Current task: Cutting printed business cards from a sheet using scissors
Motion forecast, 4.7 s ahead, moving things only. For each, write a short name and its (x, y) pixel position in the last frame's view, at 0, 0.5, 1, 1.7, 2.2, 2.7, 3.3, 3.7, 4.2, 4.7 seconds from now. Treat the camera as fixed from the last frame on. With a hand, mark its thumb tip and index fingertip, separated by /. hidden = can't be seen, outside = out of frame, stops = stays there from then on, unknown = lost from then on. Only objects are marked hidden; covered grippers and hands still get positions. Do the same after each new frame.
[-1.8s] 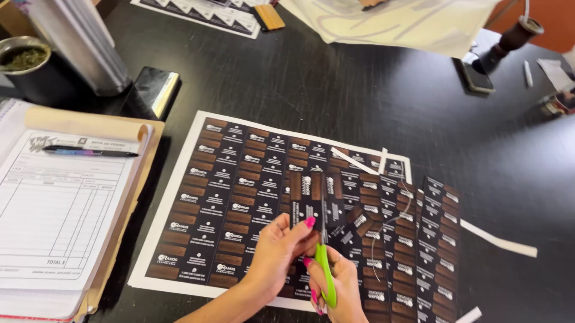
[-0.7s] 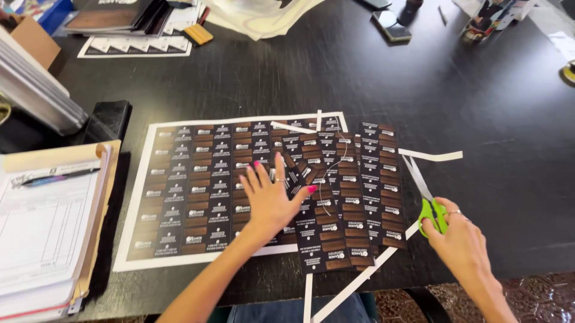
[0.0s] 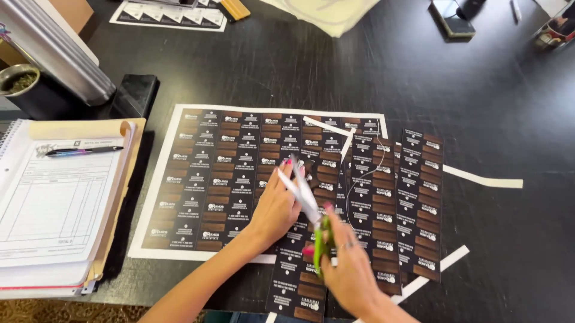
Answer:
green-handled scissors: (316, 218) (317, 308) (359, 227) (337, 210) stops
small stack of cut business cards: (301, 170) (261, 191) (224, 286) (415, 212) (458, 214) (444, 219) (552, 232) (554, 251) stops
long strip of printed business cards: (419, 205) (419, 205) (419, 205) (419, 205) (419, 205) (419, 205) (419, 205) (419, 205) (423, 205) (545, 133)
long strip of printed business cards: (304, 242) (313, 231) (323, 202) stops
left hand: (304, 196)/(304, 171) (257, 222)/(271, 199) (233, 284)/(233, 264) (424, 199)/(443, 204) (448, 210)/(465, 162) (442, 212)/(458, 201) (440, 162)/(432, 130) (434, 162)/(423, 132) (470, 143)/(441, 128) outside
right hand: (320, 253)/(327, 206) (314, 296)/(321, 281) (371, 256)/(364, 219) (427, 234)/(436, 198) (467, 219)/(473, 212) (459, 239)/(463, 204) outside outside (440, 250)/(459, 226) (549, 179)/(562, 212)

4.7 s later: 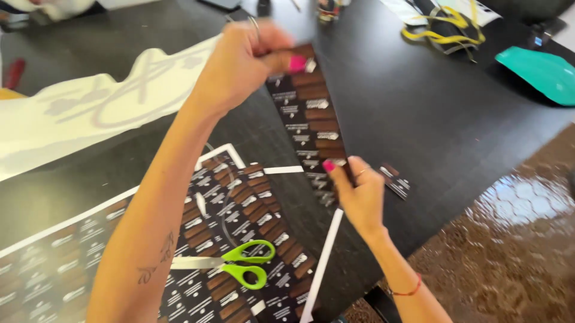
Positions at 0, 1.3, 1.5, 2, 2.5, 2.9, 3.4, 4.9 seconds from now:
green-handled scissors: (220, 262) (245, 267) (240, 237) outside outside outside (318, 281) (247, 315)
single cut business card: hidden outside outside outside outside outside (264, 270) (299, 214)
long strip of printed business cards: (310, 126) (35, 229) (79, 229) outside outside outside outside (122, 208)
left hand: (305, 62)/(295, 64) (51, 296)/(43, 244) (92, 307)/(92, 279) outside outside outside outside (132, 286)/(135, 257)
right hand: (329, 163)/(348, 185) (236, 302)/(238, 267) (209, 289)/(218, 249) outside outside outside (309, 286)/(299, 272) outside

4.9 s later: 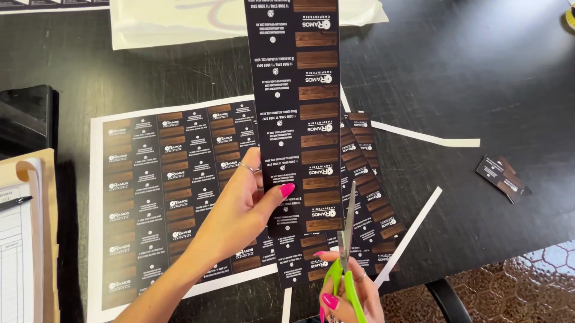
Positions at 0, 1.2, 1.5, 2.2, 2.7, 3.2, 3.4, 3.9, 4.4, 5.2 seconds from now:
green-handled scissors: (344, 256) (346, 258) (344, 259) (343, 257) (344, 257) (346, 259) (348, 260) (347, 255) (351, 256) (356, 265)
long strip of printed business cards: (296, 103) (303, 106) (301, 107) (301, 104) (303, 102) (305, 105) (305, 105) (303, 99) (305, 105) (318, 116)
left hand: (288, 185)/(291, 159) (291, 189)/(296, 164) (291, 189)/(297, 159) (291, 187)/(296, 159) (294, 189)/(298, 161) (292, 191)/(298, 164) (293, 192)/(298, 166) (289, 193)/(293, 171) (289, 197)/(294, 178) (294, 207)/(303, 179)
right hand: (319, 294)/(320, 254) (323, 293)/(321, 257) (322, 294)/(321, 258) (321, 291)/(320, 256) (322, 291)/(321, 256) (326, 291)/(323, 263) (326, 293)/(325, 266) (322, 287)/(324, 269) (341, 285)/(330, 269) (326, 290)/(329, 271)

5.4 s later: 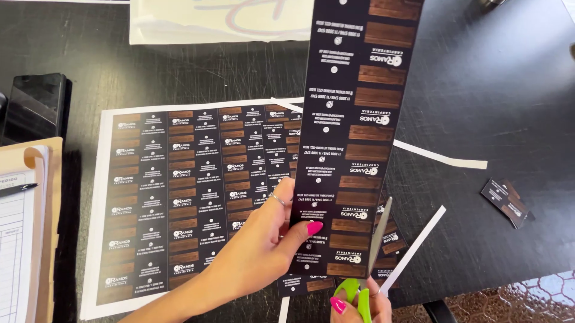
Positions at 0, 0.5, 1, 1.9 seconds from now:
green-handled scissors: (364, 278) (365, 277) (367, 274) (361, 290)
left hand: (314, 225)/(325, 197) (308, 224)/(322, 193) (308, 224)/(323, 195) (312, 231)/(322, 185)
right hand: (340, 294)/(367, 278) (336, 293)/(365, 272) (335, 290)/(350, 270) (333, 288)/(352, 283)

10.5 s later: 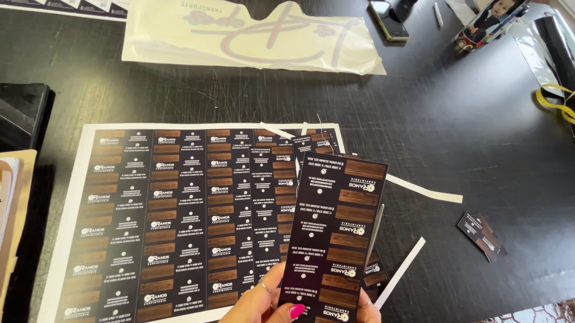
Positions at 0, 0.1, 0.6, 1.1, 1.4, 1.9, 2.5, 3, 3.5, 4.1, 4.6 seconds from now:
green-handled scissors: (370, 247) (371, 247) (376, 249) (382, 240) (381, 240) (381, 240) (383, 237) (381, 232) (398, 220) (365, 238) (417, 282)
long strip of printed business cards: (331, 256) (329, 257) (334, 263) (340, 268) (340, 269) (340, 268) (341, 268) (339, 268) (254, 202) (186, 169) (144, 160)
left hand: (305, 305)/(313, 258) (306, 305)/(314, 259) (306, 310)/(313, 262) (308, 320)/(319, 273) (308, 322)/(321, 274) (307, 321)/(323, 273) (309, 322)/(322, 274) (306, 318)/(316, 270) (249, 234)/(247, 217) (197, 205)/(183, 206) (187, 202)/(180, 200)
right hand: (364, 301)/(343, 273) (355, 285)/(319, 268) (354, 292)/(331, 261) (346, 288)/(347, 257) (343, 291)/(354, 262) (336, 289)/(343, 263) (332, 289)/(341, 263) (333, 291)/(333, 261) (415, 243)/(365, 215) outside/(363, 244) outside/(395, 270)

